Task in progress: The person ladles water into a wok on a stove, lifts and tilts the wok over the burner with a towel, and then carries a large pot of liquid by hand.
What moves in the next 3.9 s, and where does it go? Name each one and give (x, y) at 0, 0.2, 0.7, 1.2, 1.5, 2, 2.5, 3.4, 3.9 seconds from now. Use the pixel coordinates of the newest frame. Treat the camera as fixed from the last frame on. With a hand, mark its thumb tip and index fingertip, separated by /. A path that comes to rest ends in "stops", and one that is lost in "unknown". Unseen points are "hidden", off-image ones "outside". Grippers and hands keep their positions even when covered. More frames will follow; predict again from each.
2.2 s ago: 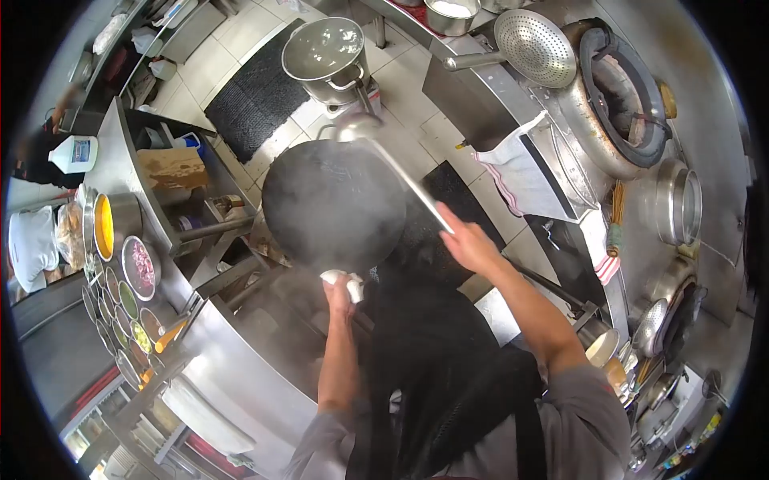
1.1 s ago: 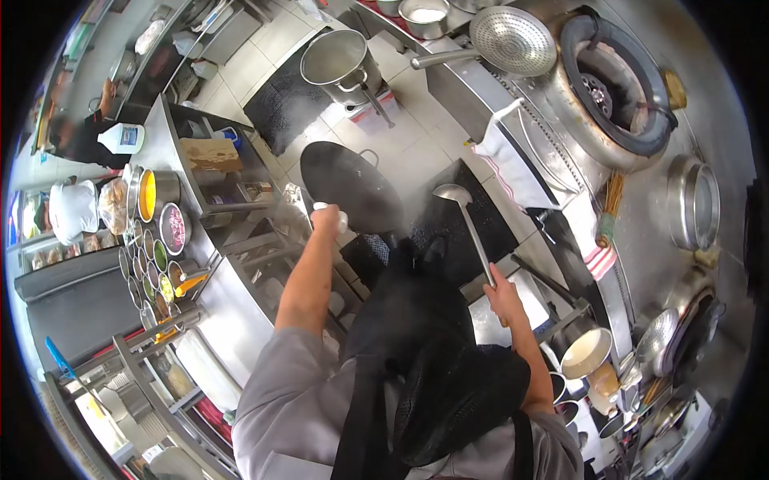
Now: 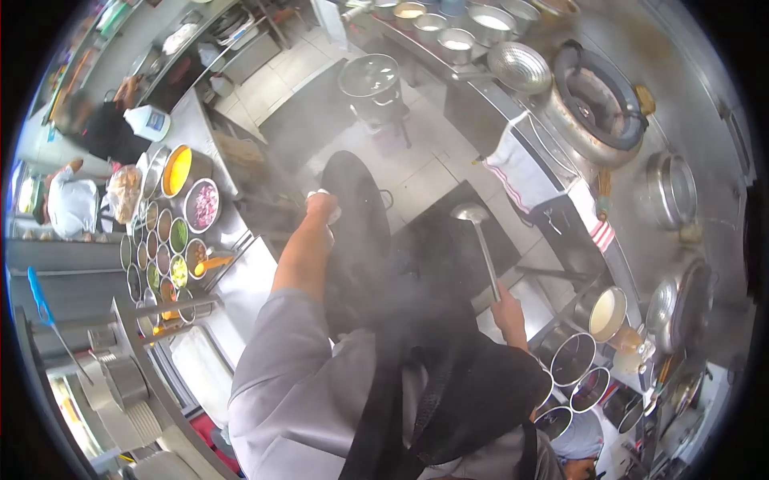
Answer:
black wok: (356, 206) (350, 206) (359, 206) (433, 184) (522, 128) (605, 104) (607, 97) (598, 90) (598, 90)
long steel ladle with wooden grip: (485, 254) (485, 264) (503, 262) (598, 214) (643, 232) (646, 240) (704, 249) (681, 184) (629, 200)
small folded white towel: (326, 204) (327, 206) (321, 221) (353, 245) (442, 175) (579, 120) (581, 112) (516, 100) (521, 99)
left hand: (331, 203)/(324, 201) (331, 203)/(325, 203) (328, 214)/(327, 216) (364, 241)/(367, 237) (461, 170)/(461, 165) (590, 117)/(588, 117) (595, 108)/(591, 113) (523, 108)/(517, 92) (524, 103)/(514, 87)
right hand: (496, 304)/(501, 280) (494, 316)/(500, 291) (504, 326)/(514, 302) (560, 281)/(584, 264) (604, 268)/(622, 265) (625, 255)/(631, 259) (692, 249)/(690, 252) (663, 207)/(674, 205) (613, 232)/(619, 227)

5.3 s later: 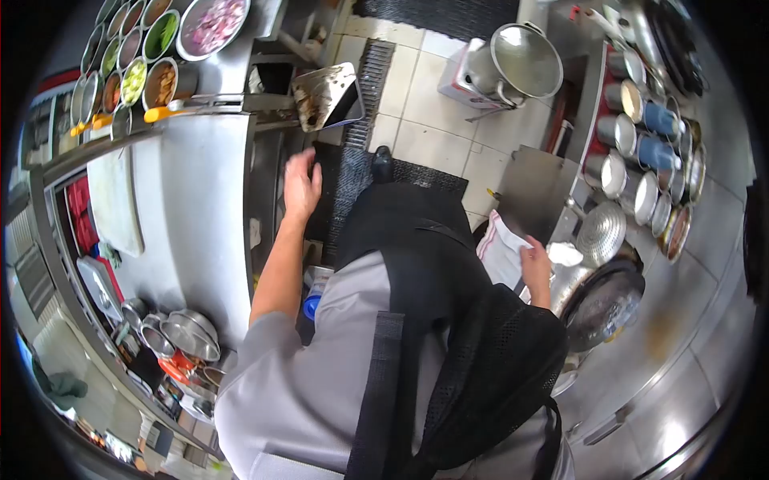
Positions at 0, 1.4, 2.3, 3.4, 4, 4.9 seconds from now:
left hand: (318, 166)/(313, 152) (261, 156)/(242, 139) (309, 120)/(296, 105) outside outside (540, 12)/(542, 15)
right hand: (524, 248)/(528, 238) (554, 274)/(547, 279) (554, 273)/(550, 280) outside (492, 49)/(478, 55) (510, 101)/(504, 105)

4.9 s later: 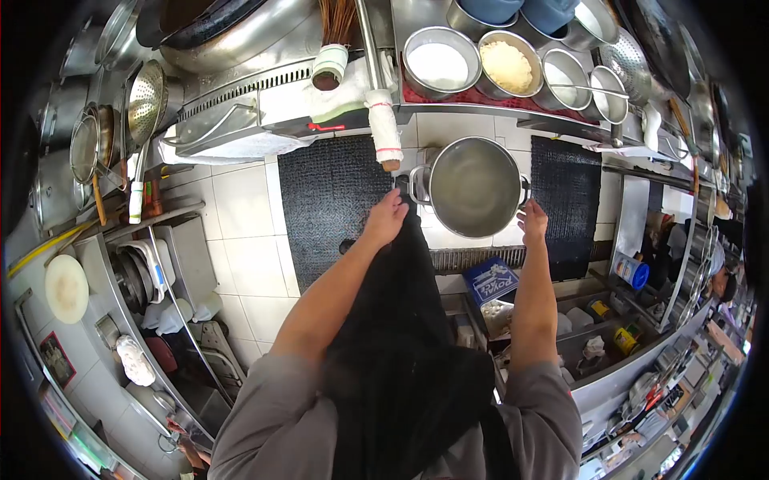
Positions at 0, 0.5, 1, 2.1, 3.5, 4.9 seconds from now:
large two-handled steel pot: (473, 187) (476, 188) (477, 189) (474, 189) (473, 178) (476, 171)
left hand: (405, 204)/(400, 194) (417, 198)/(408, 183) (411, 198)/(406, 179) (416, 197)/(409, 177) (414, 180)/(407, 164) (421, 175)/(411, 159)
right hand: (528, 201)/(525, 199) (527, 200)/(529, 196) (527, 200)/(529, 197) (527, 203)/(528, 195) (527, 184)/(525, 187) (530, 178)/(527, 180)

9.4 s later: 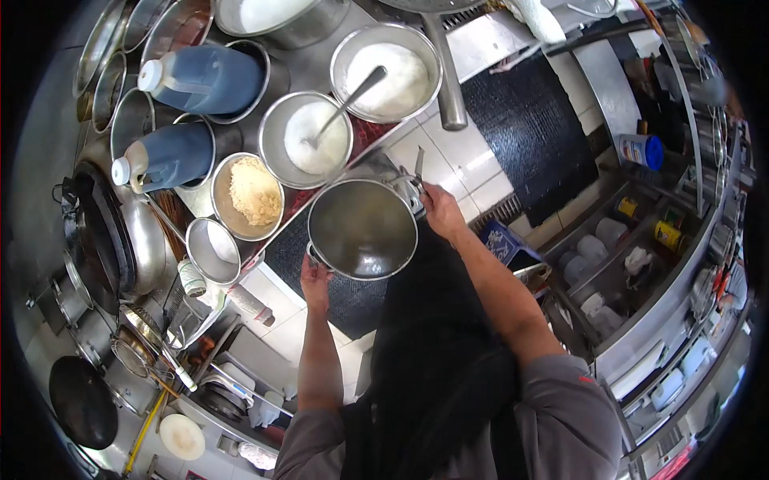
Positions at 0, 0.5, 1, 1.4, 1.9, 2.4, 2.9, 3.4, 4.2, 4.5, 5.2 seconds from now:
left hand: (323, 264)/(309, 252) (325, 266)/(307, 253) (319, 273)/(305, 258) (299, 303)/(288, 289) (279, 326)/(271, 311) (285, 345)/(279, 328) (295, 365)/(290, 349) (289, 320)/(287, 302) (316, 260)/(306, 235) (314, 263)/(314, 245) (314, 261)/(318, 249)
right hand: (424, 196)/(423, 184) (427, 193)/(425, 189) (424, 191)/(425, 184) (437, 214)/(441, 222) (458, 289)/(467, 282) (452, 351)/(454, 345) (425, 380)/(425, 375) (417, 359)/(416, 356) (419, 220)/(429, 214) (420, 196)/(430, 191) (427, 187)/(431, 187)

